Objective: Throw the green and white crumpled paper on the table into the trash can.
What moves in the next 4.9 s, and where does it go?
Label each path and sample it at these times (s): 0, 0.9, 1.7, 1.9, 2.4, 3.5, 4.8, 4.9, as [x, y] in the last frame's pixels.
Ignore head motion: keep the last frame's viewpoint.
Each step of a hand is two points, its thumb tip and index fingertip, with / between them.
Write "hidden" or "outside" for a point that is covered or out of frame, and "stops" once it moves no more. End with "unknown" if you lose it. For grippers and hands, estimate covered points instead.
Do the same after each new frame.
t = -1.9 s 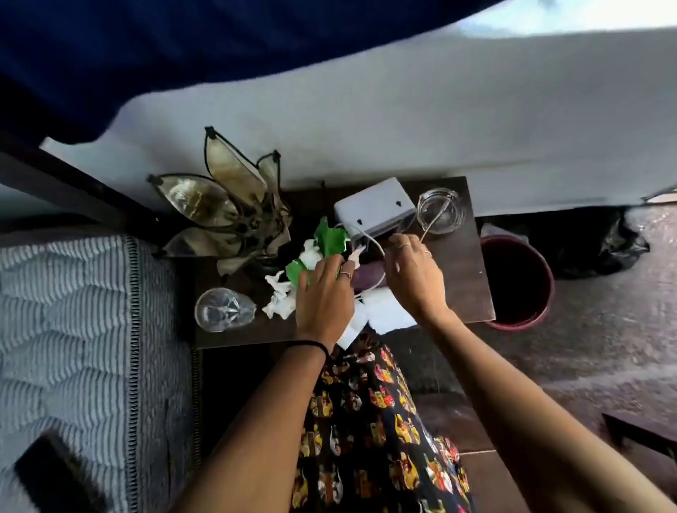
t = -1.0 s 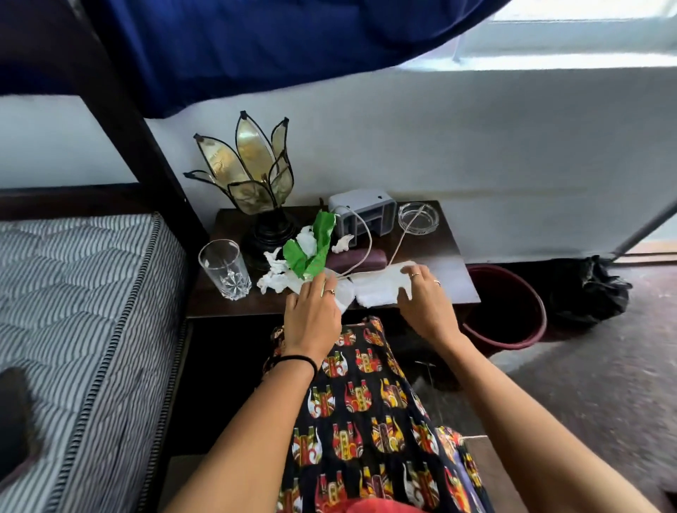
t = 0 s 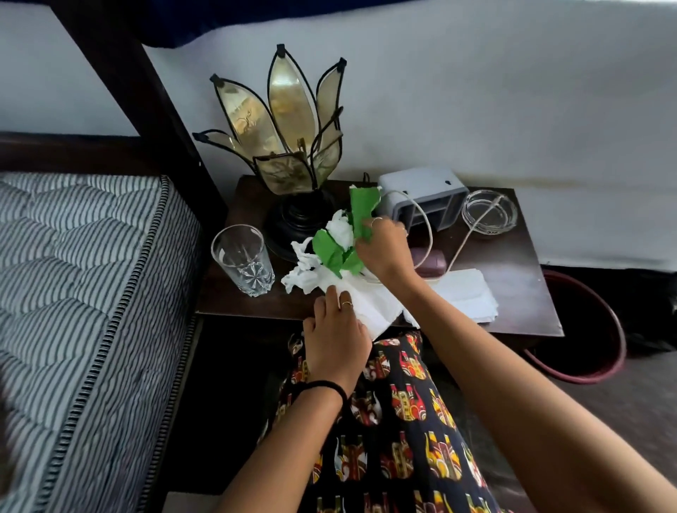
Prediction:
green crumpled paper: [353, 233] [531, 183] [554, 331] hidden hidden hidden hidden hidden
white crumpled paper wad: [340, 230] [340, 230] [340, 230] [340, 230] [340, 230] [589, 260] hidden hidden
left hand: [355, 317]/[343, 288] [375, 323]/[368, 286] [384, 319]/[374, 284] [382, 322]/[376, 283] [365, 324]/[350, 285] [365, 325]/[351, 292] stops
right hand: [368, 243]/[363, 232] [574, 205]/[570, 178] [592, 315]/[591, 309] [600, 279]/[591, 273] [372, 286]/[348, 251] [582, 256]/[580, 254] [400, 257]/[393, 238] [373, 267]/[370, 245]

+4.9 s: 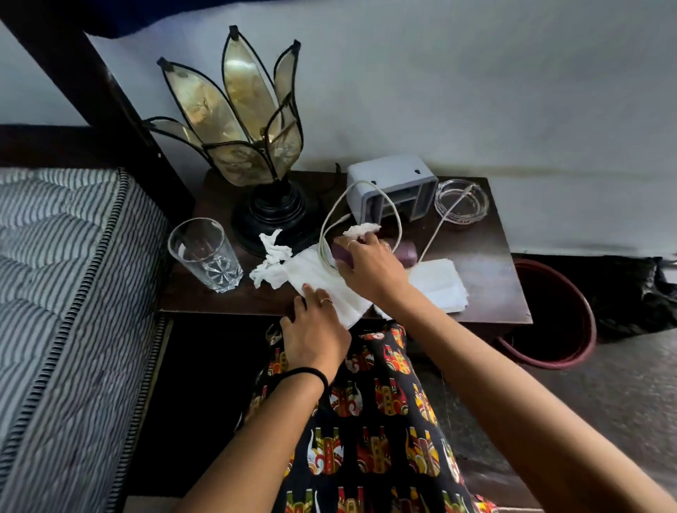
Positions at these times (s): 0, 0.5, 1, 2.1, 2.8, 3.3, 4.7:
twisted white crumpled paper: [275, 248] [275, 248] [275, 248] [275, 248] [263, 247] [301, 224] hidden
left hand: [331, 316]/[317, 285] [328, 318]/[316, 285] [330, 321]/[319, 289] [329, 320]/[314, 285] [315, 315]/[298, 284] [312, 314]/[300, 285] [326, 322]/[313, 285]
right hand: [342, 259]/[339, 237] [378, 246]/[360, 225] [544, 253]/[532, 237] [427, 234]/[416, 216] [291, 253]/[255, 244] [316, 230]/[302, 232] [472, 238]/[463, 217]

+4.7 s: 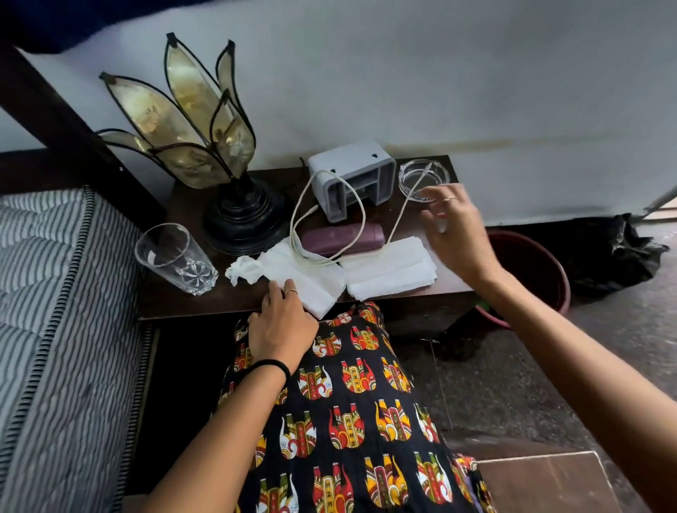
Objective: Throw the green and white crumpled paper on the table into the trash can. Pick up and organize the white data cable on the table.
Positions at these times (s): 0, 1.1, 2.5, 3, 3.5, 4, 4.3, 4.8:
white crumpled paper piece: [244, 271] [250, 267] [523, 284] [493, 305] hidden hidden hidden hidden
left hand: [301, 310]/[286, 276] [279, 309]/[264, 288] [386, 300]/[374, 257] [400, 297]/[389, 257] [395, 297]/[380, 258] [384, 291]/[367, 253] [387, 291]/[370, 252] [397, 290]/[382, 251]
right hand: [428, 212]/[417, 193] [253, 264]/[242, 270] [550, 278]/[539, 285] [551, 256]/[542, 262] [463, 201]/[466, 202] [425, 176]/[424, 163] [424, 206]/[434, 201] [421, 187]/[436, 188]

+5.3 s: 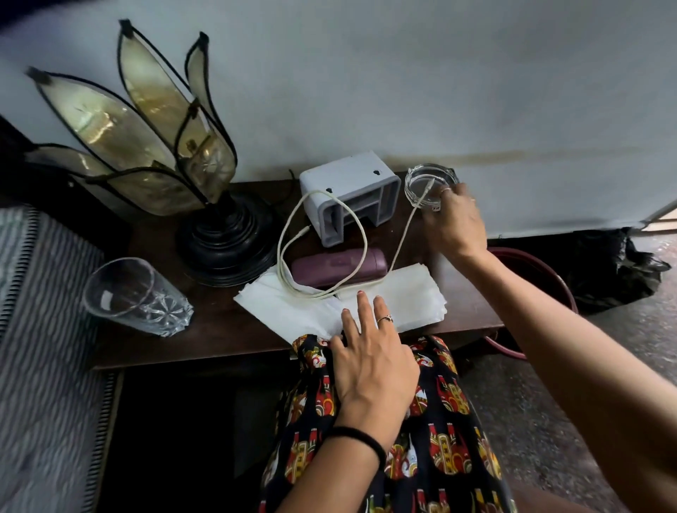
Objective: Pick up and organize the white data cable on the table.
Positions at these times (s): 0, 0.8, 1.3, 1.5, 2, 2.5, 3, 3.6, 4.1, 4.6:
white data cable: [317, 293] [317, 293] [317, 293] [317, 293] [317, 293] [321, 254] [256, 174] outside hidden hidden
gray plastic organizer box: [349, 196] [334, 200] [344, 187] [350, 188] [352, 193] stops
left hand: [395, 337]/[374, 289] [339, 327]/[310, 285] [344, 326]/[320, 282] [343, 324]/[321, 280] [342, 321]/[317, 276] [327, 330]/[299, 290] [309, 343]/[299, 313] [328, 364]/[314, 314] [514, 306]/[504, 199] [575, 186]/[586, 81]
right hand: [429, 205]/[435, 197] [370, 188]/[337, 160] [344, 156]/[338, 160] [338, 158]/[337, 156] [340, 149]/[337, 145] [343, 216]/[349, 234] [314, 85]/[314, 93] unknown

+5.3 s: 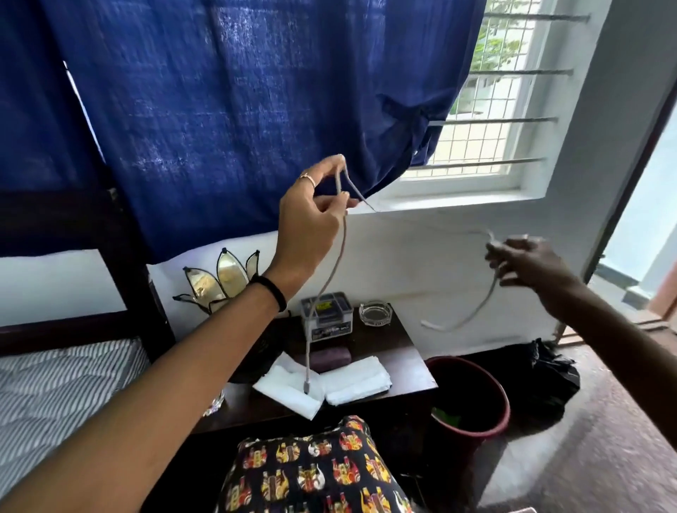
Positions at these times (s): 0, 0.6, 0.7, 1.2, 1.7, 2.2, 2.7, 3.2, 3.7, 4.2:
white data cable: [365, 201] [372, 323] [375, 349] [382, 351] [387, 339] [390, 357] [355, 327] [366, 308] [368, 329] [403, 331]
left hand: [340, 193]/[341, 160] [379, 293]/[387, 286] [389, 300]/[393, 293] [408, 312]/[409, 300] [359, 326]/[380, 375] [376, 306]/[397, 303] [366, 282]/[372, 264] [376, 310]/[391, 305] [370, 312]/[383, 330] [408, 305]/[433, 334]
right hand: [489, 243]/[487, 257] [391, 386]/[379, 359] [362, 425]/[331, 421] [360, 397]/[363, 408] [412, 332]/[396, 323] [390, 326]/[381, 329] [376, 385]/[356, 368] [385, 297]/[378, 293] [379, 317]/[373, 312] [406, 281]/[398, 313]

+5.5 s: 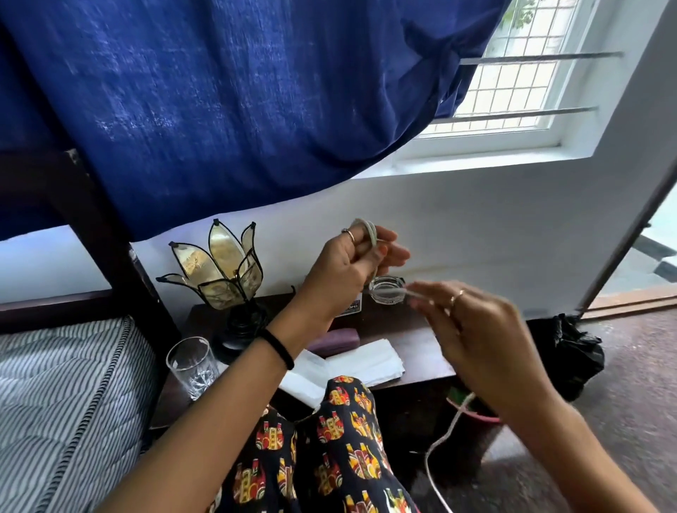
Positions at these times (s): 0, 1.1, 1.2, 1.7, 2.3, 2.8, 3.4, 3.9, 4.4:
white data cable: [371, 238] [384, 268] [375, 268] [364, 299] [383, 330] [377, 296] [382, 309] [395, 355] [399, 347]
left hand: [382, 248]/[396, 242] [357, 224]/[380, 251] [350, 225]/[372, 247] [380, 281]/[391, 294] [376, 279]/[398, 329] [371, 263]/[403, 272] [397, 321]/[401, 312] [387, 300]/[398, 347] [376, 294]/[382, 327]
right hand: [415, 297]/[403, 286] [397, 322]/[382, 322] [381, 352]/[367, 346] [382, 329]/[384, 323] [380, 289]/[376, 282] [393, 347]/[380, 348] [395, 379]/[383, 373] [404, 297]/[393, 297] [405, 318]/[387, 323]

